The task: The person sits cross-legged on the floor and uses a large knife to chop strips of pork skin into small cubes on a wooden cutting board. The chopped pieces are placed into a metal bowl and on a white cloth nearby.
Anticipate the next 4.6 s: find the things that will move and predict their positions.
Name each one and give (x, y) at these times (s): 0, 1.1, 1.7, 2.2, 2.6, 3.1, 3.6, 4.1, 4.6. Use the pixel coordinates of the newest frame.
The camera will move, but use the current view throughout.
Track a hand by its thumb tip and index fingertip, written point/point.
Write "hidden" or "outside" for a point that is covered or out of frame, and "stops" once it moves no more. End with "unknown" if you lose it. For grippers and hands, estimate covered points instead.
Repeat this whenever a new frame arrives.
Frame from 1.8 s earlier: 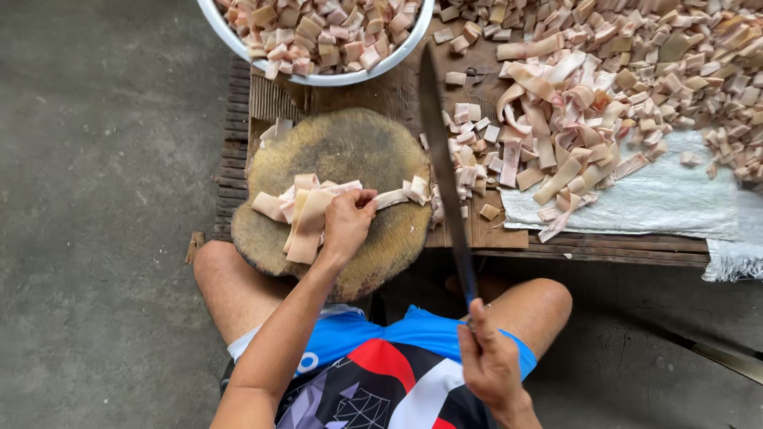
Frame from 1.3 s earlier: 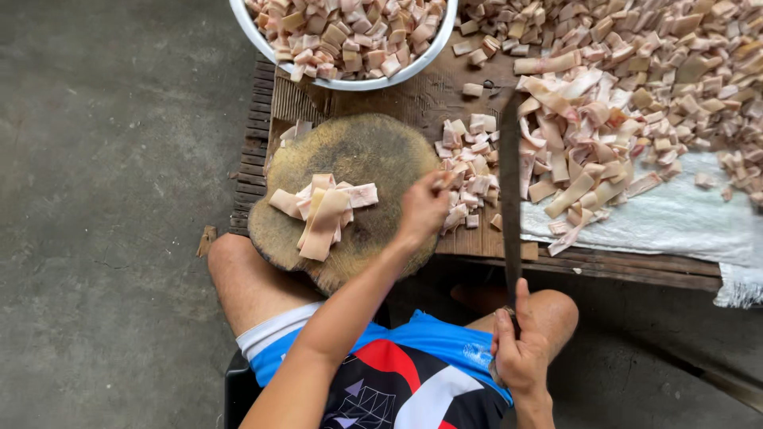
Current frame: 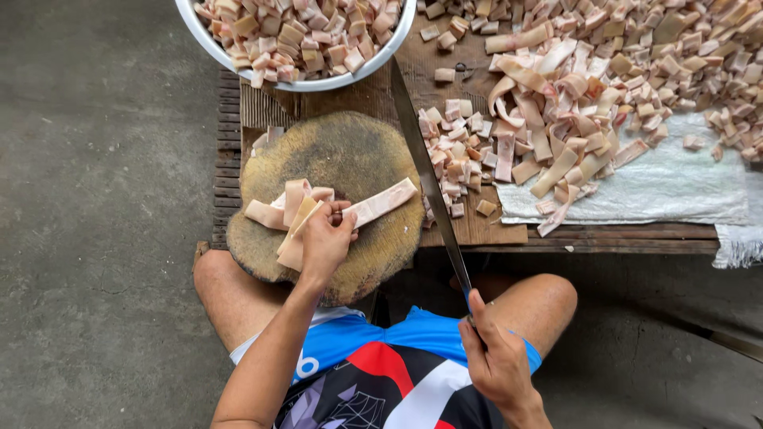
large knife: (434, 197) (430, 188) (431, 173) (415, 184) (390, 214) (429, 188) (441, 203) (411, 227) (413, 213)
pink pork skin strip: (379, 204) (382, 210) (384, 208) (376, 211) (376, 219) (374, 217) hidden hidden hidden
wide pork skin strip: (298, 238) (298, 238) (298, 238) (298, 238) (298, 238) (298, 238) (293, 243) (315, 219) (370, 218)
left hand: (351, 214)/(349, 207) (367, 212)/(363, 204) (368, 205)/(365, 197) (368, 209)/(365, 201) (367, 209)/(360, 204) (371, 230)/(368, 204) (345, 225)/(331, 204) (320, 219)/(309, 221) (352, 228)/(341, 200)
right hand: (464, 327)/(476, 291) (458, 296)/(465, 262) (461, 295)/(471, 259) (446, 296)/(452, 260) (425, 303)/(428, 267) (448, 300)/(456, 261) (449, 306)/(465, 266) (426, 303)/(439, 265) (436, 314)/(445, 276)

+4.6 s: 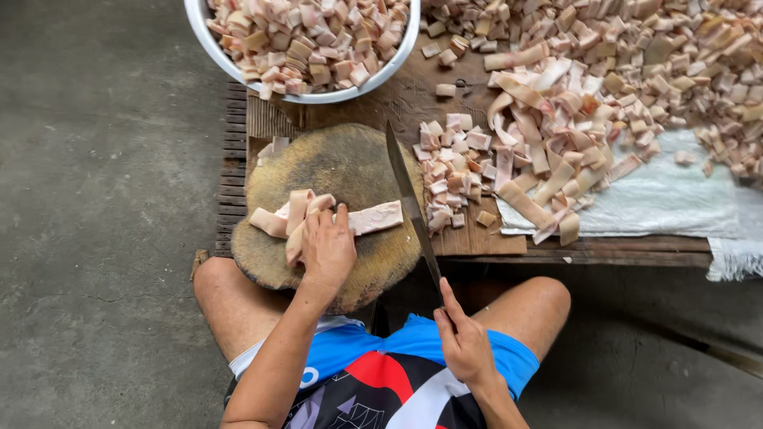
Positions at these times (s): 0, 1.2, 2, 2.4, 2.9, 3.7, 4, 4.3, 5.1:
large knife: (414, 214) (384, 209) (389, 201) (389, 206) (398, 180) (377, 209) (494, 167) (430, 205) (411, 223)
yellowish pork skin strip: (298, 236) (298, 236) (298, 236) (298, 236) (298, 236) (298, 236) (298, 236) (287, 238) (366, 235)
long curled pork skin strip: (299, 204) (299, 204) (299, 204) (299, 204) (299, 204) (299, 204) (299, 204) (294, 195) (303, 156)
left hand: (352, 230)/(341, 203) (349, 241)/(340, 224) (363, 224)/(359, 214) (357, 227)/(351, 216) (363, 221)/(357, 210) (359, 220)/(353, 208) (422, 191)/(422, 162) (322, 204)/(315, 194) (306, 149)/(311, 154)
right hand: (437, 314)/(446, 276) (411, 304)/(413, 270) (419, 298)/(426, 261) (421, 306)/(424, 274) (431, 310)/(437, 281) (415, 303)/(419, 269) (482, 302)/(502, 265) (447, 307)/(456, 270) (433, 300)/(440, 266)

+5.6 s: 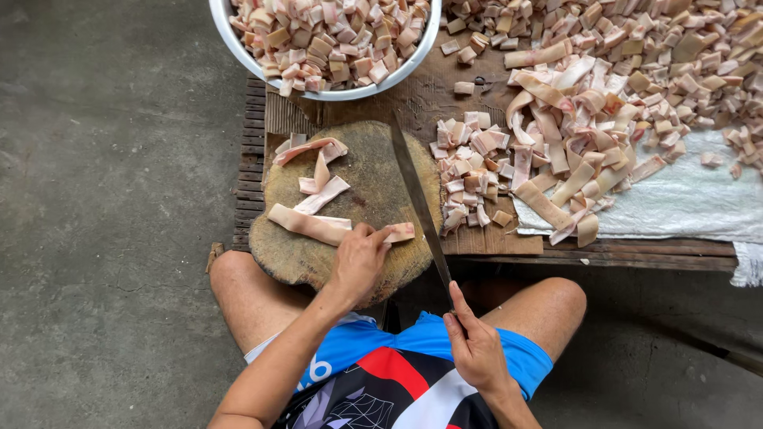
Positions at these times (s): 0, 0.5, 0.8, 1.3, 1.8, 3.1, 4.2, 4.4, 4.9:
large knife: (422, 212) (414, 206) (420, 180) (422, 180) (404, 208) (430, 223) (415, 207) (442, 197) (425, 202)
whitish pork skin strip: (322, 195) (322, 195) (322, 195) (322, 195) (322, 195) (342, 201) (387, 208) (382, 213) (378, 211)
left hand: (388, 243)/(389, 225) (386, 250)/(378, 227) (386, 247)/(373, 227) (367, 242)/(361, 226) (378, 238)/(376, 229) (343, 214)/(337, 198) (364, 211)/(361, 199) stops
right hand: (447, 318)/(455, 280) (442, 301)/(446, 268) (453, 320)/(462, 285) (449, 305)/(456, 269) (434, 315)/(440, 278) (449, 313)/(457, 278) (446, 305)/(450, 268) (470, 317)/(477, 280) (458, 315)/(465, 278)

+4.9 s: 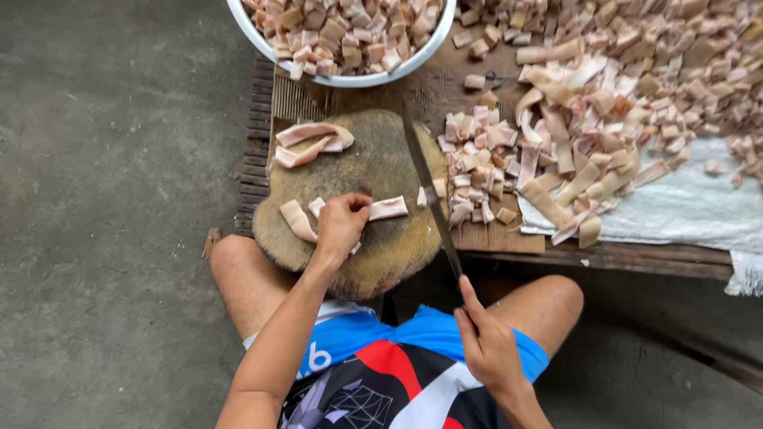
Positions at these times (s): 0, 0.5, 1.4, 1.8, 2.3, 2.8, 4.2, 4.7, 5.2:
large knife: (430, 200) (424, 201) (522, 189) (441, 223) (455, 183) (454, 186) (497, 196) (445, 217) (448, 180)
tan pork skin strip: (299, 223) (299, 223) (299, 223) (299, 223) (299, 223) (299, 223) (299, 223) (369, 223) (400, 211)
narrow pale pork skin strip: (320, 209) (320, 209) (320, 209) (353, 237) (405, 201) (401, 203) hidden hidden hidden
left hand: (368, 204)/(370, 196) (371, 204)/(372, 198) (433, 186)/(448, 155) (346, 217)/(350, 209) (377, 205)/(373, 202) (379, 206)/(378, 203) (406, 193)/(398, 180) (377, 214)/(385, 209) (371, 217)/(372, 209)
right hand: (460, 315)/(468, 278) (452, 316)/(460, 279) (501, 319)/(525, 282) (458, 314)/(466, 279) (476, 328)/(493, 296) (473, 316)/(486, 283) (491, 317)/(509, 281) (457, 317)/(467, 281) (468, 324)/(483, 291)

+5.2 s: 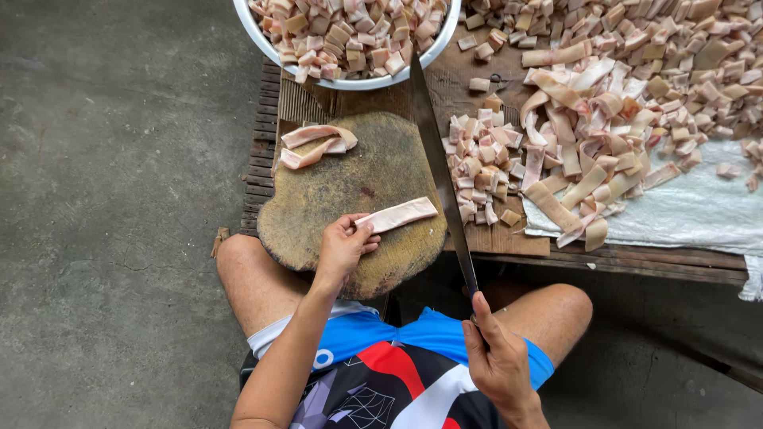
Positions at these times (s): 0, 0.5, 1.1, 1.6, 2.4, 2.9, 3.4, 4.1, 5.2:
large knife: (444, 185) (450, 220) (406, 212) (409, 217) (401, 216) (422, 212) (506, 203) (440, 227) (359, 228)
long curled pork skin strip: (318, 138) (318, 138) (318, 138) (318, 138) (318, 138) (318, 138) (318, 138) (394, 180) (328, 226)
tan pork skin strip: (397, 216) (396, 220) (388, 218) (381, 222) (372, 222) (376, 212) hidden hidden hidden
left hand: (370, 223)/(371, 215) (379, 220)/(381, 212) (362, 222)/(362, 215) (363, 223)/(363, 214) (363, 216)/(364, 209) (387, 223)/(368, 201) (391, 141)/(392, 119) (383, 188)/(388, 182) (325, 227)/(313, 219)
right hand: (466, 327)/(480, 293) (469, 305)/(479, 271) (432, 306)/(433, 275) (433, 320)/(438, 293) (437, 327)/(442, 292) (451, 314)/(458, 277) (500, 312)/(518, 277) (453, 308)/(464, 273) (403, 323)/(400, 286)

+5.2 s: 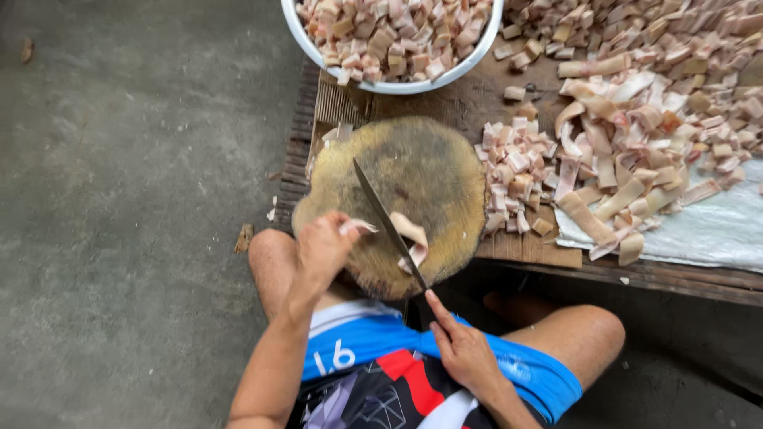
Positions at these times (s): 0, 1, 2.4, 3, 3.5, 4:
large knife: (392, 230) (479, 214) (448, 187) (445, 203) (442, 197) (525, 191)
long curled pork skin strip: (364, 226) (434, 234) (421, 221) (420, 229) (408, 230) (450, 194)
left hand: (359, 227)/(347, 219) (422, 232)/(410, 242) (393, 236)/(393, 227) (401, 234)/(402, 226) (399, 230)/(394, 214) (460, 207)/(453, 185)
right hand: (432, 328)/(431, 290) (485, 321)/(498, 286) (477, 327)/(488, 292) (467, 334)/(476, 303) (466, 337)/(476, 305) (509, 323)/(531, 286)

